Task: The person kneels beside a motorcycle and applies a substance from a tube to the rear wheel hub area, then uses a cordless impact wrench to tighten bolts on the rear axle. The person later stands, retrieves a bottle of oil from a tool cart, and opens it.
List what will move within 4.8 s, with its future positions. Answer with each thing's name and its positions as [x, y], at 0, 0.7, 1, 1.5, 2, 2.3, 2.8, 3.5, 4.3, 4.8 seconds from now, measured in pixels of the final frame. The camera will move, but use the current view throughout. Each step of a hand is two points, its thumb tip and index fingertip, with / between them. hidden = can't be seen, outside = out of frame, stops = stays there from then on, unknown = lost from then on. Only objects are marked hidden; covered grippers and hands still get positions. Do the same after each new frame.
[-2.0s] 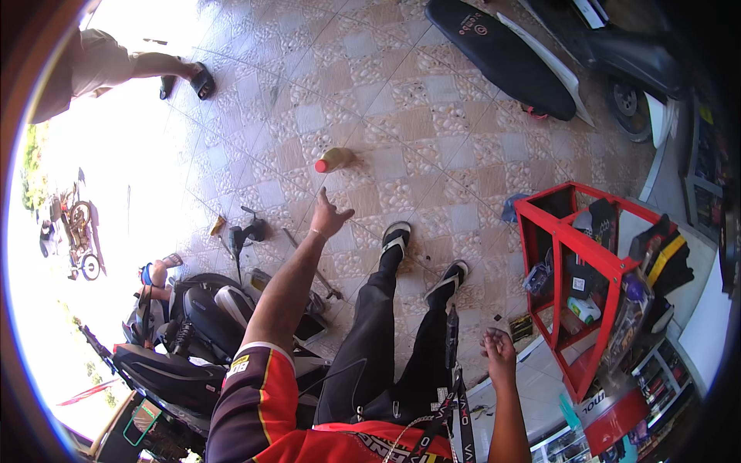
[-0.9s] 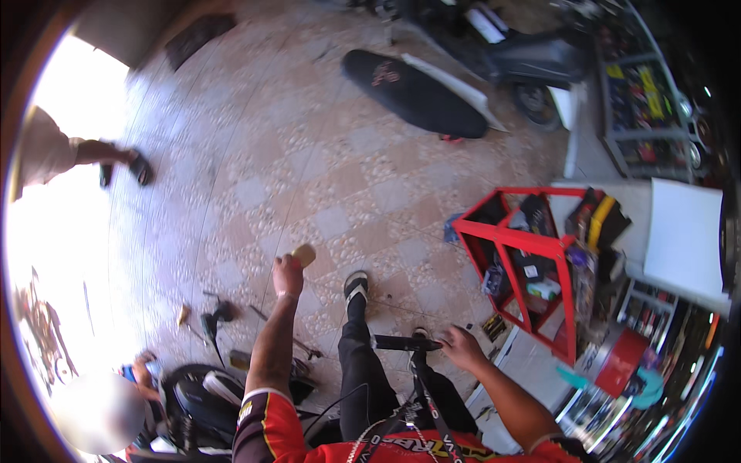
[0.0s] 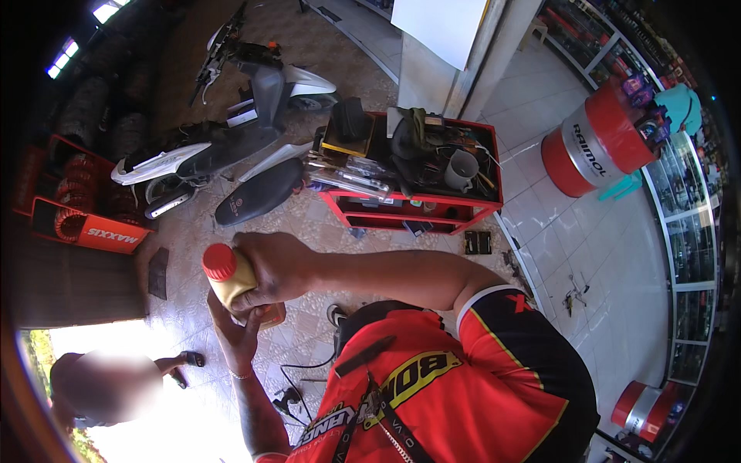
gold oil bottle: [245, 289] [369, 252] [306, 168] [259, 229] [286, 239] [334, 239] [346, 267] [369, 217] [369, 255] [286, 270]
red bottle cap: [219, 260] [351, 184] hidden hidden hidden [372, 175] [348, 214] [404, 133] [371, 171] [342, 208]
left hand: [260, 311]/[223, 285] [395, 276]/[337, 233] [310, 283]/[250, 216] [239, 276]/[227, 245] [241, 283]/[235, 238] [292, 276]/[283, 239] [296, 308]/[286, 245] [334, 280]/[311, 241] [338, 257]/[325, 245] [245, 292]/[269, 257]
right hand: [244, 306]/[240, 259] [334, 207]/[395, 189] [250, 84]/[306, 59] [228, 147]/[271, 157] [273, 148]/[312, 171] [357, 146]/[381, 195] [371, 233]/[401, 180] [394, 146]/[405, 142] [403, 184]/[416, 220] [284, 248]/[315, 196]

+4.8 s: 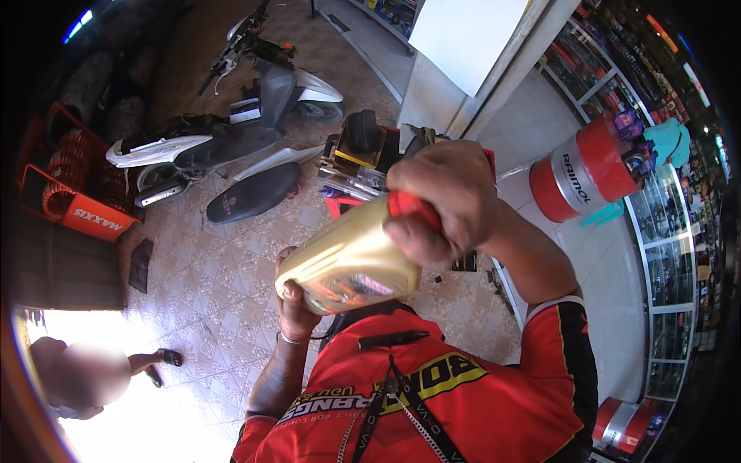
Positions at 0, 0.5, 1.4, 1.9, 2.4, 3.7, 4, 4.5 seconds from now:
gold oil bottle: [351, 264] [329, 266] [319, 270] [343, 271] hidden [423, 211] [431, 204] [430, 202]
red bottle cap: [413, 211] [386, 225] [374, 212] [410, 223] [437, 176] [489, 163] stops
teal T-handle hex key: hidden hidden hidden hidden hidden [477, 182] [484, 142] [489, 124]
left hand: [286, 286]/[300, 254] [290, 284]/[283, 264] [263, 282]/[291, 265] [281, 269]/[315, 258] [377, 246]/[359, 217] [435, 218]/[397, 201] [440, 215]/[411, 196] [443, 213]/[414, 196]
right hand: [391, 237]/[405, 197] [353, 192]/[374, 212] [349, 229]/[357, 210] [378, 260]/[367, 211] [446, 183]/[450, 147] [481, 190]/[483, 191] [501, 161]/[497, 165] [528, 158]/[516, 150]

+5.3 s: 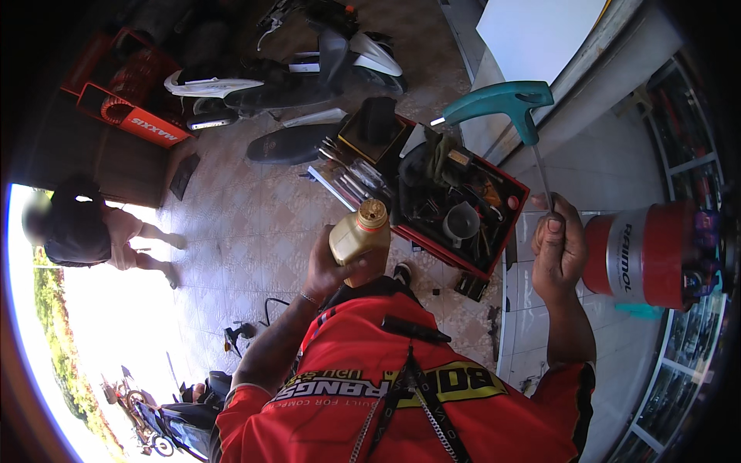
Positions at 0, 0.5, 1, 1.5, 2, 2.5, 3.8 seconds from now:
gold oil bottle: [360, 242] [361, 246] [364, 243] [334, 264] [346, 260] [355, 252] [332, 224]
left hand: [366, 263]/[349, 231] [364, 267]/[348, 233] [366, 264]/[350, 232] [350, 298]/[337, 237] [355, 296]/[341, 237] [363, 281]/[347, 231] [346, 249]/[314, 219]
right hand: [542, 217]/[532, 198] [508, 211]/[506, 215] [396, 236]/[382, 208] [343, 287]/[357, 262] [371, 256]/[357, 227] [376, 231]/[374, 218] [329, 273]/[362, 210]

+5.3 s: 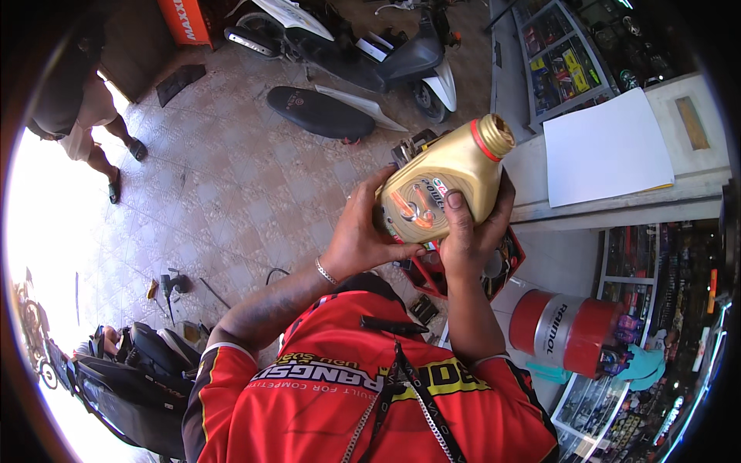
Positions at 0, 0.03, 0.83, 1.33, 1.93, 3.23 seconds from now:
gold oil bottle: [440, 185] [446, 187] [538, 282] [519, 298] [484, 300] [479, 300]
left hand: [420, 252]/[389, 168] [419, 253]/[391, 168] [391, 264]/[364, 216] [385, 277]/[352, 239] [370, 268]/[332, 236] [353, 261]/[321, 231]
right hand: [449, 195]/[489, 160] [456, 197]/[495, 161] [562, 283]/[581, 269] [532, 297]/[550, 287] [496, 289]/[510, 277] [490, 286]/[503, 275]

